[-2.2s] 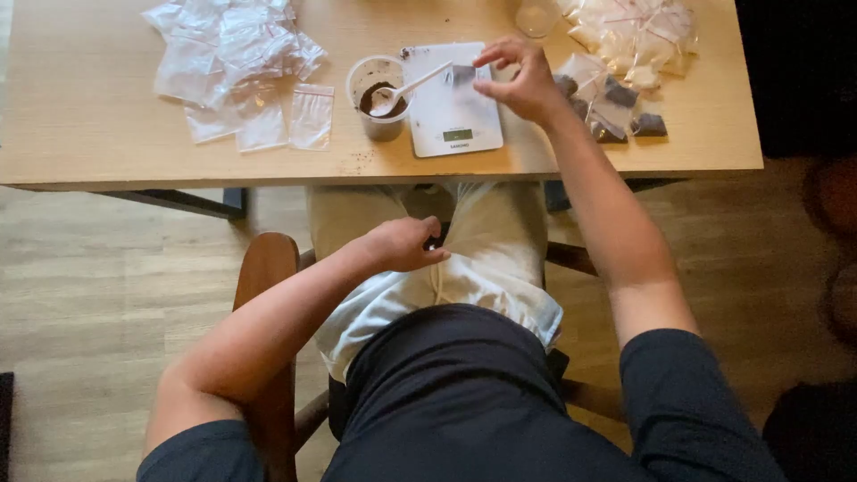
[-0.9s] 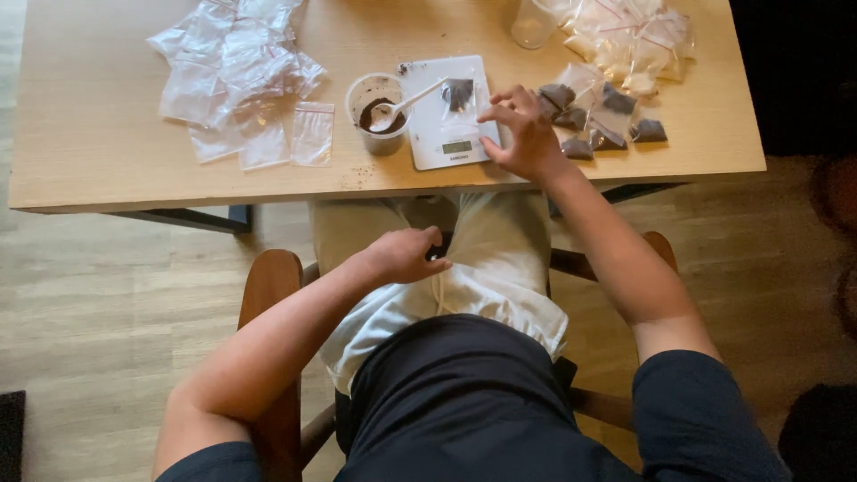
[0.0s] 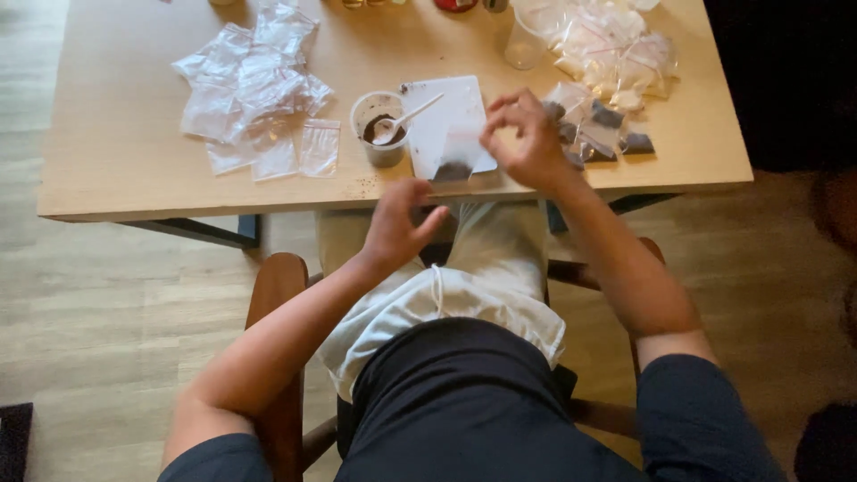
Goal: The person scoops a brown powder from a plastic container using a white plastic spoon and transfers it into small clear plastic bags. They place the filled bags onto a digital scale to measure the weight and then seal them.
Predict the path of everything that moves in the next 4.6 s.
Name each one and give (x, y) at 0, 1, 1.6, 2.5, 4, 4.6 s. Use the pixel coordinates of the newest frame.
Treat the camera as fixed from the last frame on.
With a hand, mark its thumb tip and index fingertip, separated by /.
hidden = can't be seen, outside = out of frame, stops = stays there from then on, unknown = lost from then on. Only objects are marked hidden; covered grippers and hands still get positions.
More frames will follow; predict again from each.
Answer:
small clear zip bag of brown powder: (458, 158) (450, 208) (449, 205) (444, 208) (446, 208) (461, 200)
left hand: (443, 209)/(429, 191) (450, 213)/(448, 205) (446, 203)/(444, 199) (447, 209)/(442, 203) (446, 205)/(438, 198) (443, 203)/(432, 176)
right hand: (483, 135)/(488, 137) (453, 212)/(458, 213) (460, 205)/(465, 206) (453, 210)/(457, 210) (455, 207)/(457, 206) (470, 188)/(472, 190)

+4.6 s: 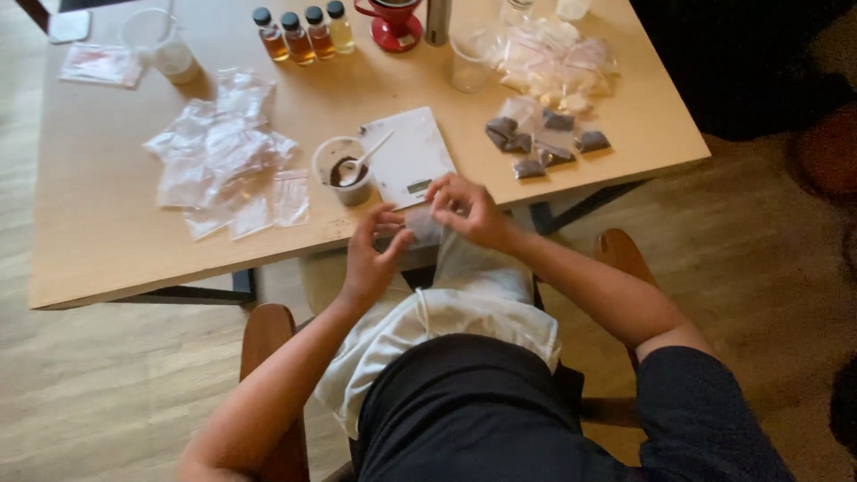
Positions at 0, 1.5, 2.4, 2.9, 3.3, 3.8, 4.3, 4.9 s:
small clear zip bag of brown powder: (423, 228) (518, 145) stops
left hand: (410, 232)/(395, 209) (209, 161)/(272, 103) (227, 135)/(239, 147) (310, 176)/(260, 177) (311, 176)/(255, 164) (296, 156)/(281, 166) (267, 148)/(273, 155) (293, 186)/(295, 187)
right hand: (432, 214)/(435, 216) (318, 283)/(283, 187) (436, 161)/(443, 125) (518, 185)/(534, 164) (526, 191)/(535, 171) (529, 193)/(535, 175) (528, 192)/(533, 176) (322, 199)/(308, 195)

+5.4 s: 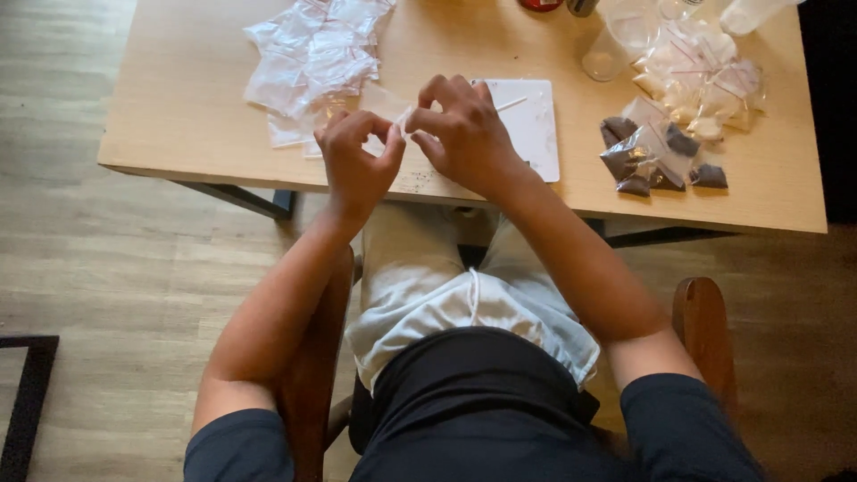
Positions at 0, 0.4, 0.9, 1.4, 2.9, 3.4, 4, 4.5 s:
small clear zip bag with red seal: (386, 110) (394, 140) (399, 178) (404, 179) (398, 135) (411, 152) (426, 170) (427, 165)
white plastic spoon: (506, 106) (506, 106) (506, 106) (506, 106) (506, 106) (475, 35) (468, 60) (475, 65)
left hand: (391, 129)/(387, 145) (427, 171)/(413, 97) (407, 148)/(436, 173) (426, 165)/(436, 173) (424, 140)/(409, 132) (434, 160)/(419, 146) (446, 186)/(437, 157) (446, 179)/(439, 155)
right hand: (413, 134)/(411, 129) (418, 141)/(422, 139) (421, 157)/(413, 148) (419, 168)/(413, 153) (507, 97)/(532, 69) (499, 83)/(492, 94) (503, 94)/(490, 110) (516, 85)/(502, 105)

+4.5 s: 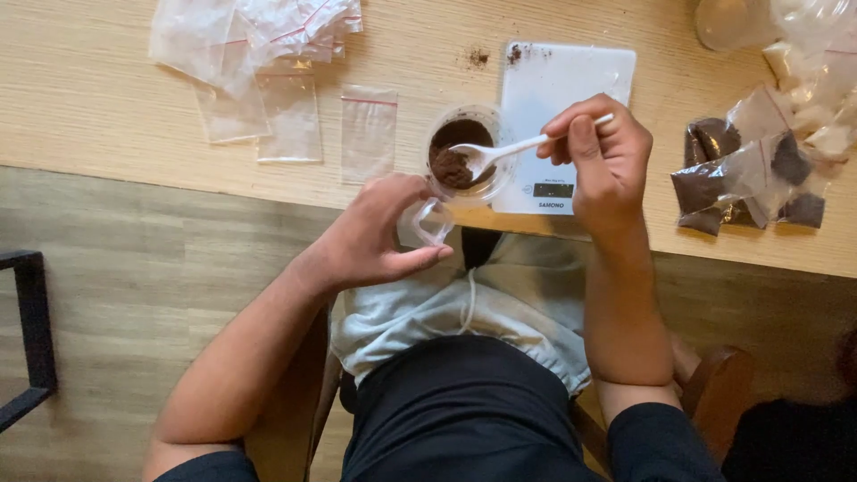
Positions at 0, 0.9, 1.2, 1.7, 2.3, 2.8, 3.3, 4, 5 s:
small clear zip bag with red seal: (426, 224) (443, 169) (442, 181) (433, 185) (434, 186) (442, 189) (440, 188) (426, 210) (402, 173)
white plastic spoon: (520, 146) (599, 150) (601, 161) (560, 179) (545, 184) (539, 185) (526, 225) (473, 275) (574, 183)
left hand: (450, 253)/(445, 203) (480, 196)/(445, 150) (479, 206)/(436, 160) (478, 207)/(435, 161) (480, 209)/(436, 172) (485, 212)/(444, 178) (485, 213)/(445, 170) (480, 221)/(445, 185) (441, 197)/(422, 161)
right hand: (581, 116)/(550, 138) (654, 101)/(631, 112) (667, 112)/(641, 121) (642, 108)/(615, 122) (616, 94)/(586, 114) (590, 77)/(560, 105) (550, 107)/(529, 125) (501, 306)/(493, 303) (575, 160)/(544, 167)

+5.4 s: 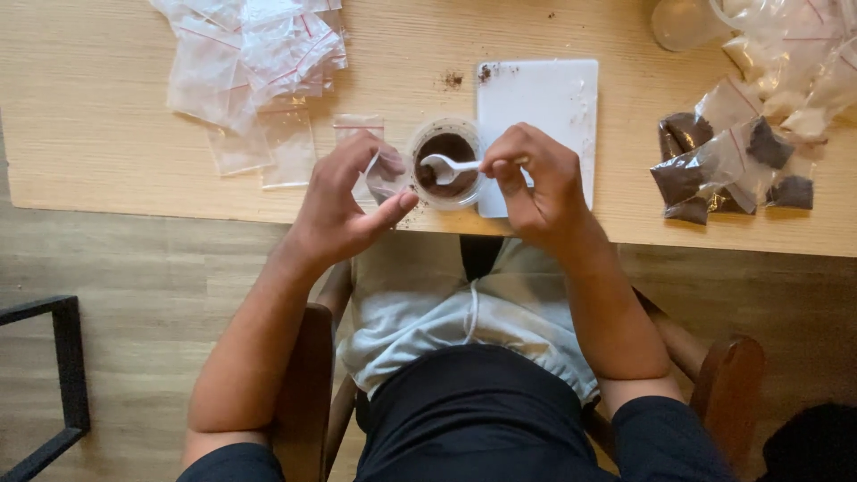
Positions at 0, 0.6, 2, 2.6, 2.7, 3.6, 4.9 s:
small clear zip bag with red seal: (384, 175) (385, 179) (404, 200) (331, 207) (327, 210) (397, 208) (391, 188)
white plastic spoon: (471, 166) (497, 147) (437, 198) (544, 142) (529, 146) (462, 164) (497, 145)
left hand: (418, 192)/(400, 170) (424, 197)/(403, 168) (443, 215)/(418, 175) (307, 197)/(359, 174) (284, 195)/(352, 176) (419, 238)/(413, 210) (418, 198)/(394, 164)
right hand: (495, 159)/(480, 175) (565, 112)/(536, 135) (456, 202)/(445, 214) (641, 120)/(610, 134) (598, 128)/(574, 137) (487, 158)/(472, 178) (556, 131)/(528, 149)

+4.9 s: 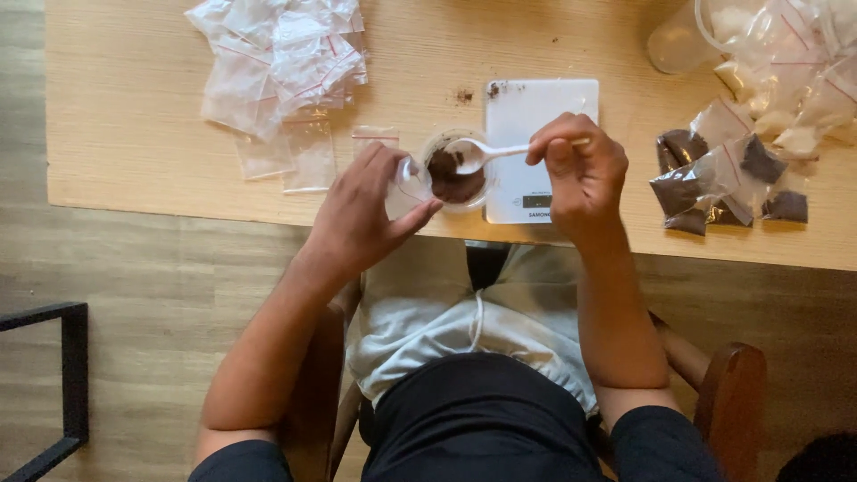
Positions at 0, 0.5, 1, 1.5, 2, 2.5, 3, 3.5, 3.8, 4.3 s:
small clear zip bag with red seal: (407, 190) (407, 199) (410, 192) (417, 193) (422, 197) (387, 178) (327, 209) (492, 278) (502, 284) (496, 272)
white plastic spoon: (506, 151) (483, 162) (507, 152) (513, 155) (463, 191) (519, 147) (489, 168) stops
left hand: (432, 199)/(411, 168) (428, 217)/(411, 189) (438, 205)/(418, 177) (444, 209)/(422, 173) (449, 214)/(429, 172) (421, 193)/(402, 160) (260, 193)/(334, 166) (509, 315)/(507, 270) (519, 316)/(513, 273) (518, 302)/(501, 261)
right hand: (562, 135)/(536, 153) (515, 146)/(498, 165) (572, 119)/(544, 141) (601, 119)/(562, 143) (499, 187)/(471, 199) (578, 129)/(554, 152) (605, 174)/(640, 141) (585, 241)/(607, 223) (571, 234)/(587, 213) (523, 310)/(532, 279)

